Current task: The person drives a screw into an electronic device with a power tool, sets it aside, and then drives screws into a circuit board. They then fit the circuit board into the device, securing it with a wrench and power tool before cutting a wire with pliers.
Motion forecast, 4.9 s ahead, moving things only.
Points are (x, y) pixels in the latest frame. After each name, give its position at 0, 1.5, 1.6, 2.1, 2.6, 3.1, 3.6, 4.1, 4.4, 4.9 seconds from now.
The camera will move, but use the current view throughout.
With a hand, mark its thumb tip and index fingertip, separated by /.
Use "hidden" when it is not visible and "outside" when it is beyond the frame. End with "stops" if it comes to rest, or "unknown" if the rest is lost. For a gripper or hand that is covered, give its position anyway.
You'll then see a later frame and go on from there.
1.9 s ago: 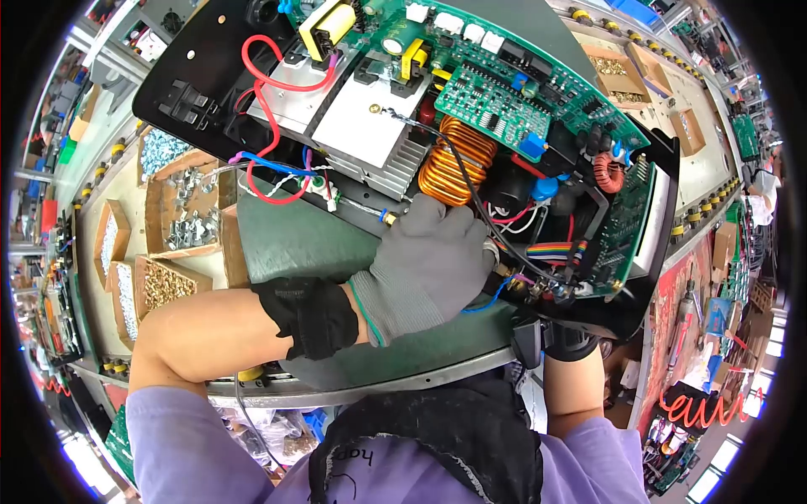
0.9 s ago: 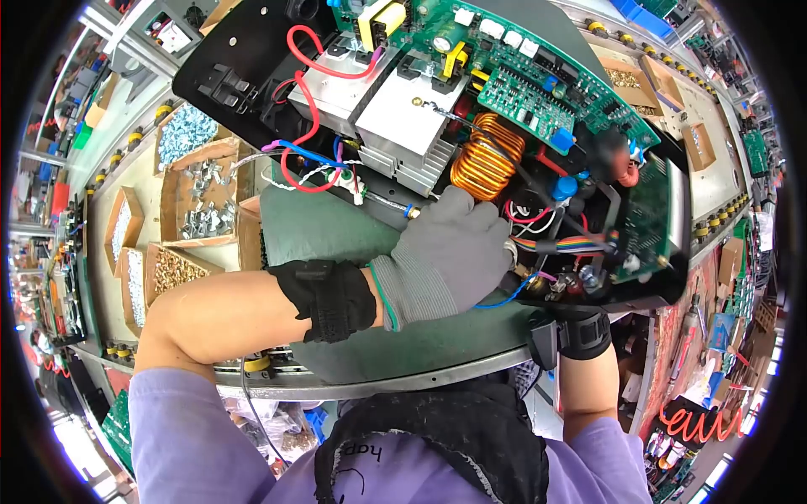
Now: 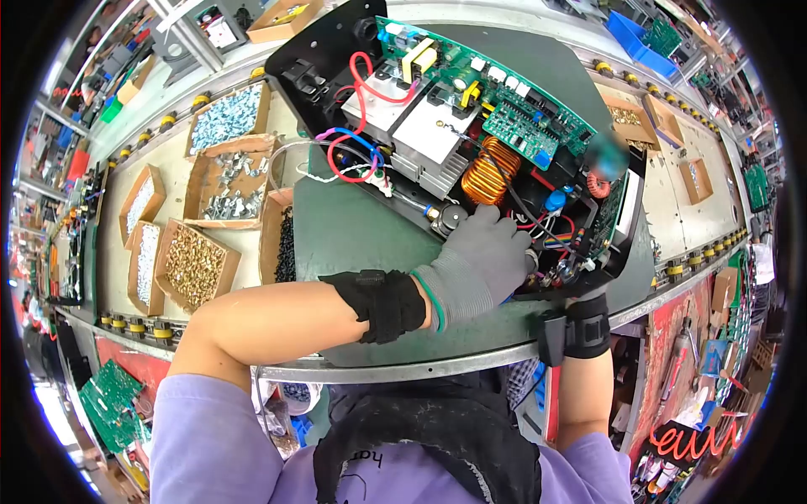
black open electronic device with circuit boards: (456, 157) (465, 133) (463, 131) (453, 135) (454, 131) (452, 136) (461, 136) stops
red and silver pneumatic screwdriver: (677, 359) (677, 359) (677, 359) (677, 359) (677, 359) (677, 359) (677, 359) (677, 359) (679, 352) (646, 368)
left hand: (507, 267)/(510, 262) (349, 105)/(329, 109) (357, 100)/(328, 95) (354, 91)/(338, 59) (347, 91)/(333, 46) (375, 76)/(358, 46) (254, 163)/(259, 154) (294, 287)/(294, 271) (270, 285)/(270, 274) (346, 291)/(349, 283)
right hand: (613, 201)/(585, 182) (591, 145)/(579, 164) (581, 154)/(585, 171) (566, 97)/(571, 106) (594, 101)/(592, 111) (570, 81)/(571, 93) (618, 255)/(611, 250) (632, 305)/(636, 294) (675, 351)/(689, 351) (646, 364)/(637, 335)

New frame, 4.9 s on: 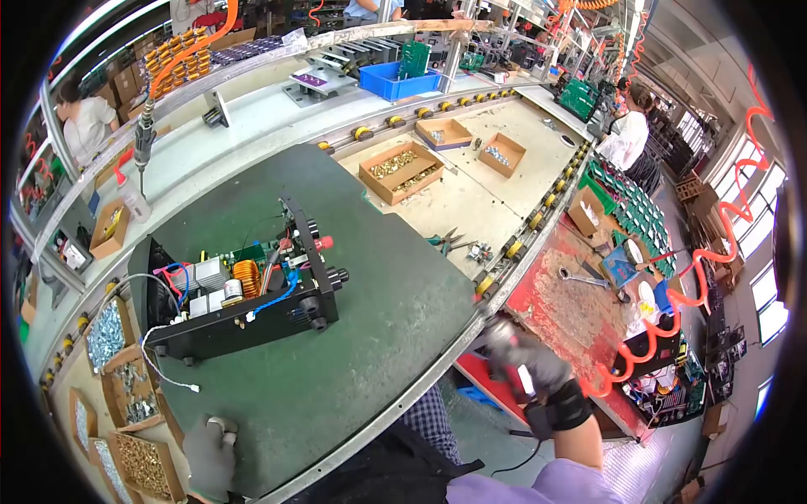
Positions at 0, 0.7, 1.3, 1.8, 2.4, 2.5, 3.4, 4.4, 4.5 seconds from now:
red and silver pneumatic screwdriver: (514, 359) (370, 439) (354, 441) (364, 436) (390, 400) (390, 399) (379, 396) stops
left hand: (226, 441)/(224, 434) (217, 427)/(213, 426) (237, 384)/(264, 405) (261, 374)/(281, 384) (342, 297)/(345, 264) (345, 303)/(345, 274) (340, 292)/(347, 273) (342, 294)/(349, 274) (333, 287)/(339, 262)
right hand: (503, 361)/(486, 341) (362, 471)/(356, 427) (349, 477)/(343, 428) (358, 470)/(350, 430) (370, 400)/(379, 386) (369, 396)/(378, 384) (352, 389)/(367, 372) (356, 386)/(372, 366) (362, 386)/(373, 365)

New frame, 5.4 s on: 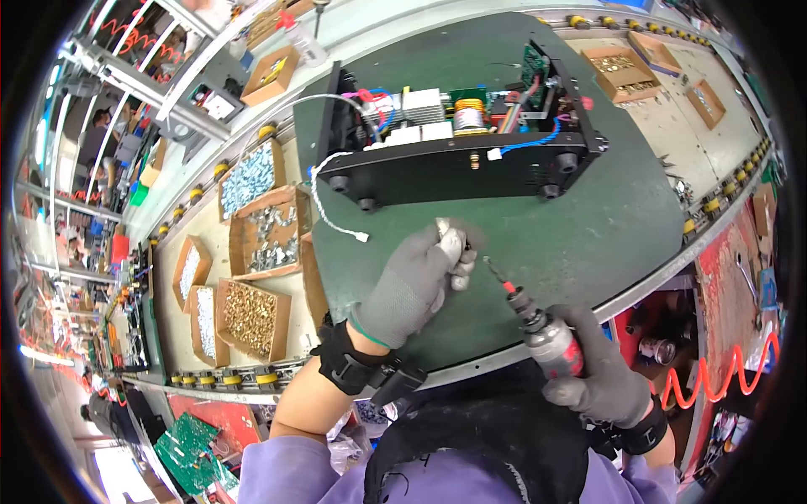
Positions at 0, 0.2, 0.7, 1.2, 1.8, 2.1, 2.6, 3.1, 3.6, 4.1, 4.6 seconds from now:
black open electronic device with circuit boards: (456, 139) (456, 139) (456, 139) (462, 131) (458, 130) (458, 126) (457, 127) (462, 128) (428, 162) (425, 224) (427, 228)
red and silver pneumatic screwdriver: (557, 350) (563, 345) (589, 347) (616, 302) (619, 291) (620, 291) (620, 293) (636, 295) (732, 264) (733, 274) (733, 274)
left hand: (469, 241)/(474, 249) (487, 213)/(510, 240) (547, 222)/(550, 239) (556, 177)/(601, 135) (554, 158)/(595, 142) (560, 155)/(595, 142) (572, 154)/(593, 141) (538, 155)/(567, 104) (465, 274)/(478, 233) (452, 349)/(469, 327) (528, 282)/(526, 266)
right hand: (537, 396)/(554, 316) (541, 386)/(560, 310) (578, 376)/(577, 320) (610, 296)/(603, 262) (614, 280)/(602, 254) (618, 275)/(603, 253) (617, 273)/(604, 255) (624, 298)/(625, 251) (724, 261)/(742, 249) (591, 305)/(596, 246) (546, 308)/(558, 264)

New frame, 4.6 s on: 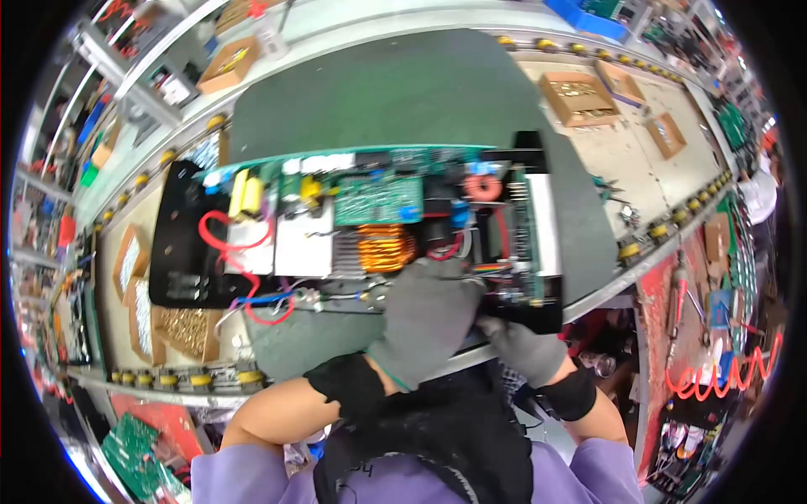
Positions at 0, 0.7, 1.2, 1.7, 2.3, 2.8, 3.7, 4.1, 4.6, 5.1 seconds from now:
black open electronic device with circuit boards: (359, 237) (359, 193) (361, 189) (360, 192) (369, 192) (355, 198) (351, 203) (335, 202) (344, 203) (344, 203)
green-handled pliers: (607, 189) (607, 189) (607, 189) (607, 189) (607, 189) (601, 186) (611, 226) (598, 272) (535, 336) (534, 377)
left hand: (459, 297)/(457, 281) (419, 272)/(428, 241) (452, 253)/(455, 233) (462, 239)/(457, 232) (467, 242)/(457, 232) (457, 254)/(446, 255) (462, 237)/(462, 226) (466, 252)/(462, 241) (490, 354)/(492, 343) (496, 390)/(486, 376)
right hand: (478, 322)/(492, 281) (522, 263)/(534, 225) (518, 263)/(526, 231) (518, 265)/(527, 235) (517, 264)/(530, 235) (602, 199)/(599, 183) (647, 244)/(617, 230) (626, 316)/(612, 294) (574, 410)/(558, 337) (572, 457)/(546, 404)

